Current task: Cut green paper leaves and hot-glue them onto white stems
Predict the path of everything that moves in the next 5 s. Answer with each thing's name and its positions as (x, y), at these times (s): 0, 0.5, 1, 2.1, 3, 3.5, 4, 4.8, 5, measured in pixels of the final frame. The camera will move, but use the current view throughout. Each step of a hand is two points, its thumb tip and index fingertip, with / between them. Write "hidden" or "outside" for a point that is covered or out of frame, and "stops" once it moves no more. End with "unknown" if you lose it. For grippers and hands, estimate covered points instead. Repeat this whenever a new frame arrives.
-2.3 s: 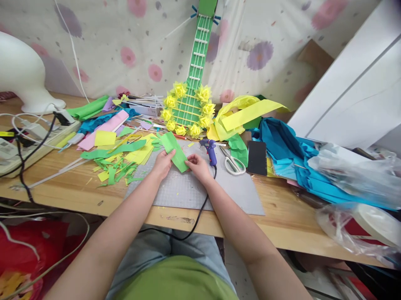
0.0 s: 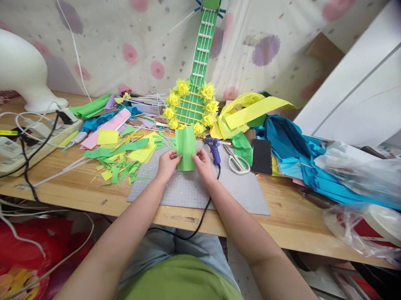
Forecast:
green paper piece: (185, 148) (184, 149) (184, 149) (170, 143) (169, 146) (176, 151) (183, 156) (188, 166) (188, 166)
left hand: (184, 156)/(182, 152) (184, 156)/(181, 154) (187, 156)/(185, 154) (179, 149)/(176, 149) (177, 146)/(177, 147) (179, 148)/(180, 149) (187, 154)/(187, 156) (184, 156)/(190, 158) (189, 157)/(193, 158)
right hand: (193, 155)/(195, 156) (187, 159)/(192, 154) (186, 160)/(192, 152) (181, 165)/(187, 156) (181, 164)/(183, 161) (182, 161)/(185, 166) (185, 158)/(187, 152) (194, 161)/(188, 160) (196, 161)/(188, 159)

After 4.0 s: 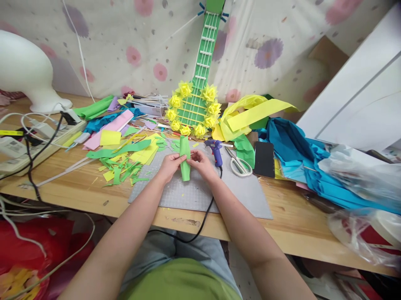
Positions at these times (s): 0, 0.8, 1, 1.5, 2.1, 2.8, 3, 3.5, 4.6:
green paper piece: (185, 157) (190, 167) (190, 168) (190, 163) (188, 151) (185, 146) (181, 145) (174, 139) (176, 145)
white-handled scissors: (239, 164) (239, 164) (239, 164) (239, 164) (239, 164) (236, 163) (246, 158) (214, 158) (197, 159)
left hand: (189, 156)/(188, 158) (186, 157)/(192, 160) (191, 159)/(195, 160) (190, 154)/(194, 159) (189, 154)/(189, 156) (186, 151)/(186, 153) (182, 150)/(183, 151) (176, 144)/(176, 146) (176, 152)/(174, 153)
right hand: (187, 160)/(189, 154) (196, 162)/(190, 162) (197, 162)/(190, 160) (197, 158)/(192, 156) (198, 160)/(200, 156) (235, 163)/(242, 165) (242, 159)/(245, 165) (208, 167)/(210, 166) (192, 164)/(197, 167)

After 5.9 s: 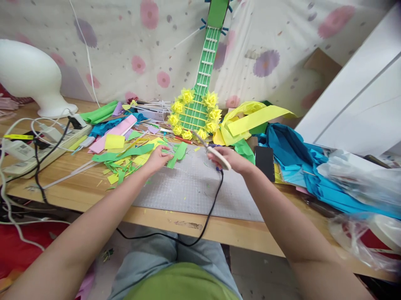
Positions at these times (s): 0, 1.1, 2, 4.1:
white-handled scissors: (213, 152) (239, 168) (239, 168) (253, 139)
small green paper offcut: (180, 151) (180, 150) (146, 146) (146, 146)
left hand: (175, 156)/(170, 151) (160, 151)/(157, 151) (166, 153)/(164, 152) (174, 151)/(170, 152)
right hand: (207, 156)/(212, 160) (180, 162)/(180, 157) (153, 144)/(153, 140) (242, 148)/(252, 143)

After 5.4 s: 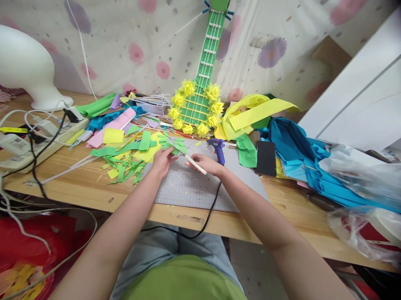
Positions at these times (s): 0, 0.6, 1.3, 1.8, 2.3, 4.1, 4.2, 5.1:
green paper piece: (172, 146) (176, 148) (177, 150) (179, 152) (180, 153) (181, 148) (182, 147) (185, 146)
white-handled scissors: (191, 161) (195, 162) (199, 162) (199, 163) (203, 164) (202, 157) (201, 158) hidden
left hand: (175, 148)/(172, 149) (177, 150)/(176, 151) (180, 151)/(178, 152) (183, 153)/(180, 154) (184, 156)/(181, 157) (181, 146)/(178, 147) (181, 144)/(178, 145) (187, 147)/(187, 147)
right hand: (183, 164)/(194, 166) (189, 166)/(196, 166) (192, 168)/(201, 167) (193, 168)/(200, 168) (197, 171)/(205, 169) (193, 158)/(197, 157) (194, 163)/(199, 162) unknown

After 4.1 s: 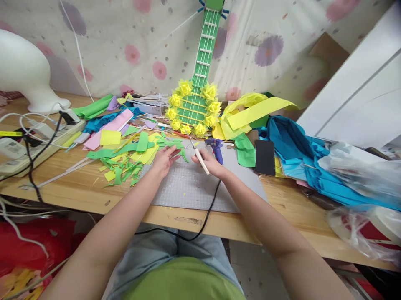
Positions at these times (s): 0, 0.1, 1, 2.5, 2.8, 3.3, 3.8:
green paper piece: (179, 148) (179, 148) (183, 147) (183, 151) (184, 152) (186, 153) (187, 155)
white-handled scissors: (199, 157) (198, 159) hidden (205, 165) (204, 163) (206, 163) (200, 149)
left hand: (178, 146)/(175, 148) (178, 144)/(175, 145) (185, 148)/(184, 148) (189, 154)/(184, 155) (190, 156)/(185, 156) (191, 156)/(185, 157) (186, 153)/(181, 153)

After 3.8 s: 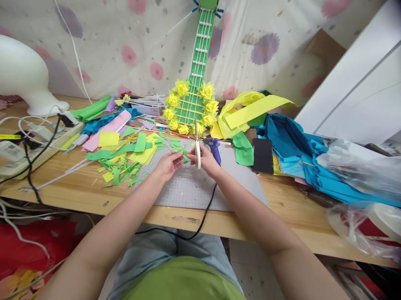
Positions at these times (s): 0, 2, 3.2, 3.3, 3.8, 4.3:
white-handled scissors: (197, 148) hidden (201, 159) (201, 159) (204, 161) (211, 160)

